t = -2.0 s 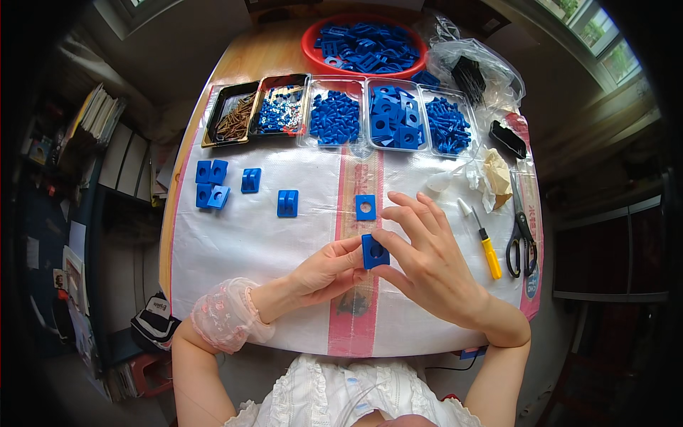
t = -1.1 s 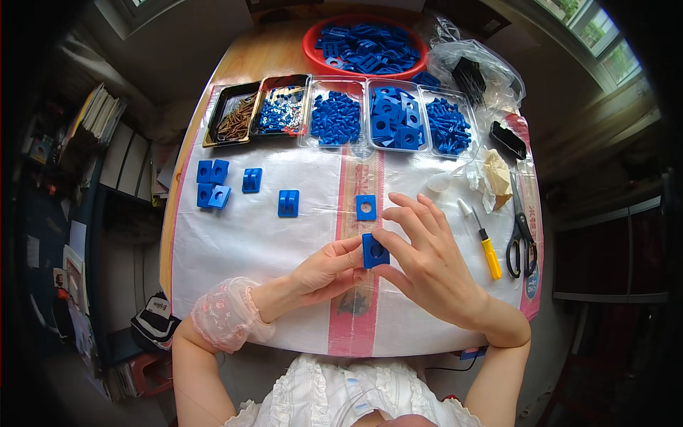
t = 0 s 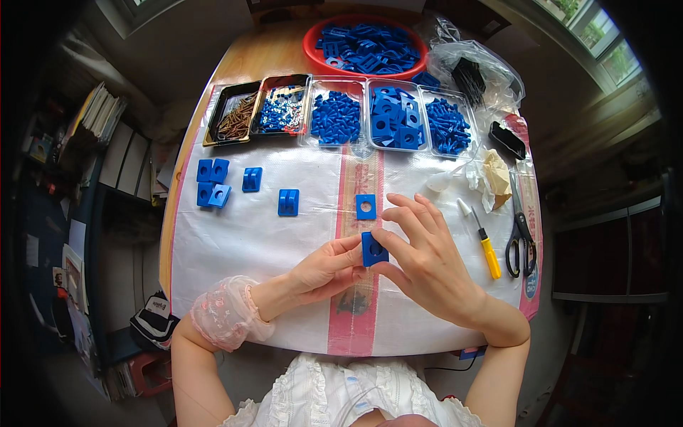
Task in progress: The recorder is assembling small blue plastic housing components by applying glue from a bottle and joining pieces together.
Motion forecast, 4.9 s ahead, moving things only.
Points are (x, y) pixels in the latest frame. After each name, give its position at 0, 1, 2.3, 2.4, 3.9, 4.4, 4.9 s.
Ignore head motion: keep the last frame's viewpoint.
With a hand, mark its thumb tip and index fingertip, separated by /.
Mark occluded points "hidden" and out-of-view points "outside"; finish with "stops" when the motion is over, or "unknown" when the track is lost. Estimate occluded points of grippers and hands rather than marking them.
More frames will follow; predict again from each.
right hand: (383, 265)/(380, 235) (384, 266)/(383, 238) (383, 265)/(384, 237) (383, 265)/(383, 235) outside outside outside

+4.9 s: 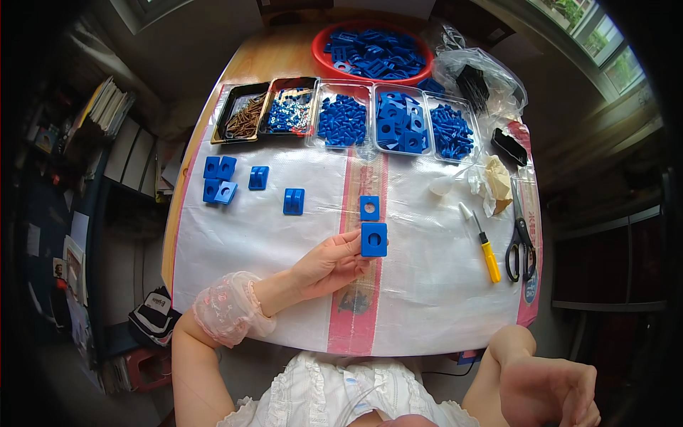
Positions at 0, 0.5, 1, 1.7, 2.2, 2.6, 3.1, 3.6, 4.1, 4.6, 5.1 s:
blue square plastic plate with round hole: (375, 239) (374, 239) (374, 240) (375, 240) (375, 240) (374, 240) (375, 240) (373, 239) (375, 237) (375, 238) (386, 252)
right hand: outside outside outside outside outside outside (388, 249)/(390, 225) (385, 245)/(385, 218) (391, 215)/(386, 201) (402, 221)/(392, 212) (395, 247)/(382, 247)

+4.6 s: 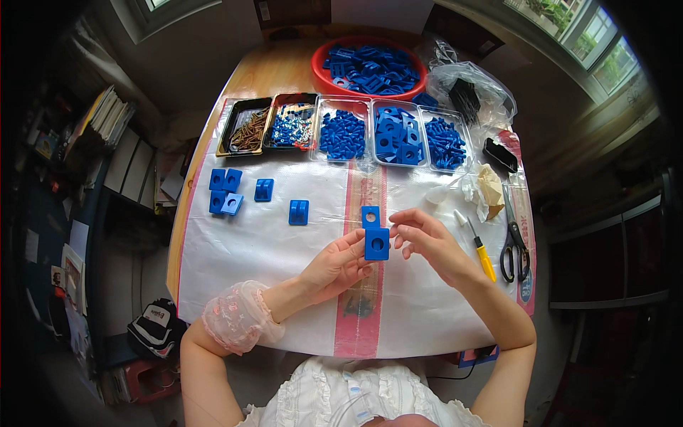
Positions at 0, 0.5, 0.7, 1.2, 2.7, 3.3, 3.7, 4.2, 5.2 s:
blue square plastic plate with round hole: (377, 244) (387, 258) (387, 259) (391, 256) (380, 261) stops
left hand: (367, 239)/(381, 231) (374, 251)/(383, 245) (376, 252)/(384, 247) (377, 259)/(388, 239) (374, 261)/(386, 245) stops
right hand: (402, 227)/(391, 220) (395, 252)/(383, 253) (397, 255)/(385, 254) (399, 253)/(390, 247) (399, 254)/(393, 254) outside outside outside outside/(578, 426)

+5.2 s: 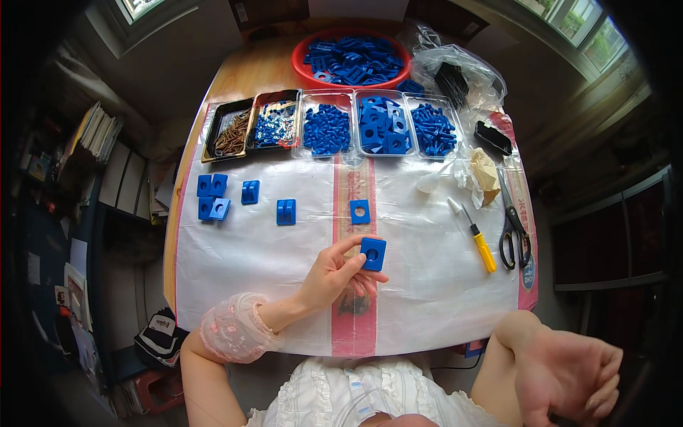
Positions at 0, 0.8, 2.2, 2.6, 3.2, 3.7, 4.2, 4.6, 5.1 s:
blue square plastic plate with round hole: (372, 254) (377, 258) (383, 264) stops
left hand: (364, 254)/(378, 240) (368, 261)/(382, 241) (373, 269)/(387, 249) stops
right hand: outside/(584, 426) (386, 256)/(379, 250) (391, 258)/(384, 255) stops

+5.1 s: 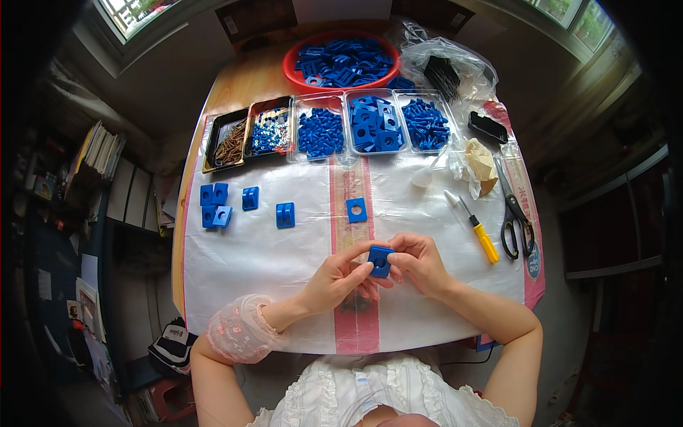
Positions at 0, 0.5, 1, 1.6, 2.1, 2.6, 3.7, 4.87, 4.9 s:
blue square plastic plate with round hole: (380, 262) (381, 263) (379, 263) (381, 270) (382, 267) (325, 248) (208, 242) (202, 244) (202, 244)
right hand: (389, 255)/(384, 255) (388, 256)/(386, 256) (387, 258)/(385, 256) (384, 266)/(383, 262) (390, 256)/(384, 256) (401, 242)/(386, 241) (398, 246)/(385, 248) (392, 251)/(384, 256) (392, 251)/(384, 256)

